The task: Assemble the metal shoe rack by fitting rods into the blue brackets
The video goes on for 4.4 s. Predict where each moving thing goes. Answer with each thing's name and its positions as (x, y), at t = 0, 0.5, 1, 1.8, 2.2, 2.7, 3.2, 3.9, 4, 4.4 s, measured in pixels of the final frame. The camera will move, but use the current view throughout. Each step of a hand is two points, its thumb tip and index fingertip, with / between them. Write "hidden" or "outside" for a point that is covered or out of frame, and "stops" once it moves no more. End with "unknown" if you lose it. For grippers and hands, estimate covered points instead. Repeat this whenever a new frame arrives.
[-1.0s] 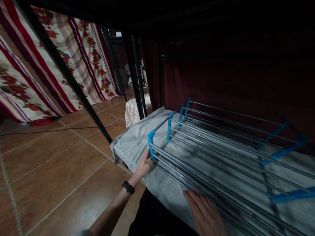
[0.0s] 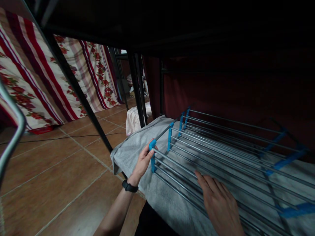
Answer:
left hand: (153, 151)/(153, 142) (154, 151)/(153, 141) (155, 151)/(154, 141) (155, 151)/(153, 142) (154, 151)/(154, 142) (154, 151)/(154, 142) (154, 151)/(156, 147) (152, 169)/(153, 162) (153, 170)/(154, 164) (155, 176)/(157, 170)
right hand: (207, 188)/(196, 174) (204, 186)/(197, 174) (204, 186)/(197, 174) (205, 186)/(197, 175) (203, 186)/(197, 175) (202, 188)/(197, 175) (203, 185)/(199, 176) (197, 210)/(192, 195) (197, 203)/(194, 191) (194, 205)/(188, 194)

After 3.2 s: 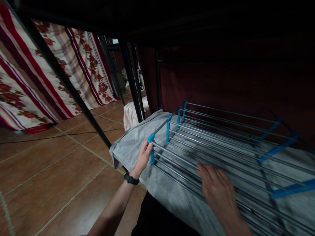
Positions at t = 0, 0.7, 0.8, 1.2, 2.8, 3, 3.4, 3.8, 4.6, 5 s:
metal shoe rack with blue brackets: (213, 152) (213, 150) (213, 150) (213, 149) (215, 150) (212, 144) stops
left hand: (152, 144)/(154, 140) (151, 162)/(152, 155) (152, 163)/(153, 157) (155, 168)/(156, 162) (154, 168)/(153, 163) (161, 179)/(163, 170) (191, 189)/(193, 184) stops
right hand: (201, 174)/(197, 166) (195, 196)/(190, 183) (195, 190)/(192, 179) (192, 192)/(187, 183) (190, 191)/(186, 183) (199, 196)/(196, 188) (211, 203)/(209, 194) outside outside outside

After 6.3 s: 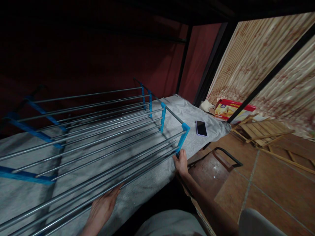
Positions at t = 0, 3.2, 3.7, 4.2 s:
metal shoe rack with blue brackets: (112, 134) (115, 140) (114, 141) (117, 139)
left hand: (117, 193)/(123, 184) (118, 198)/(125, 188) (116, 199)/(123, 188) (102, 214)/(107, 203)

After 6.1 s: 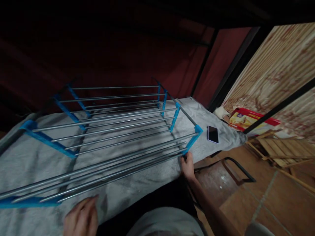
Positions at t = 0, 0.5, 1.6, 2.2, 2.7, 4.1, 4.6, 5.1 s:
metal shoe rack with blue brackets: (129, 127) (128, 129) (129, 128) (129, 128) (129, 129) (127, 128) (131, 134) (126, 136)
left hand: (94, 212)/(95, 199) (171, 155)/(174, 144) (178, 148)/(185, 143) (178, 148)/(185, 143) (180, 148)/(185, 144) (172, 152)/(177, 148) (171, 155)/(174, 151) (152, 163)/(155, 160)
right hand: (183, 158)/(183, 152) (191, 148)/(193, 140) (189, 145)/(187, 141) (189, 145)/(187, 141) (189, 145)/(187, 141) (189, 146)/(187, 142) (190, 149)/(190, 144) (170, 175)/(170, 165)

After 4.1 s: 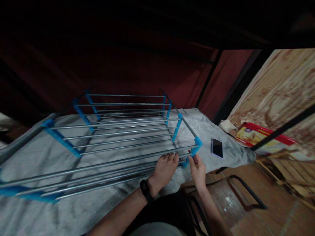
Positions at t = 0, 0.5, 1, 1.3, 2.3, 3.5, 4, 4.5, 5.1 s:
metal shoe rack with blue brackets: (132, 132) (136, 138) (131, 140) (132, 141) (129, 140) (130, 140) (128, 141) stops
left hand: (173, 161)/(178, 157) (172, 163)/(175, 160) (152, 170)/(155, 167) (151, 171)/(152, 169) (34, 195)/(36, 184) (30, 198)/(34, 186) stops
right hand: (191, 157)/(190, 152) (192, 160)/(192, 155) (169, 185)/(170, 175) (157, 176)/(155, 169) (160, 172)/(159, 167) unknown

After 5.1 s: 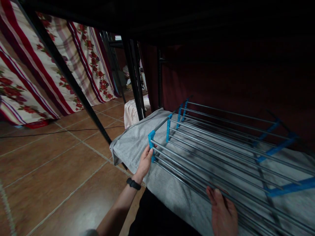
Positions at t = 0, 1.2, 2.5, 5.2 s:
metal shoe rack with blue brackets: (214, 151) (233, 148) (226, 148) (213, 152)
left hand: (153, 149)/(154, 144) (187, 183)/(200, 179) (205, 179)/(223, 182) (150, 146)/(150, 142)
right hand: (217, 192)/(216, 190) (246, 194)/(237, 190) outside unknown

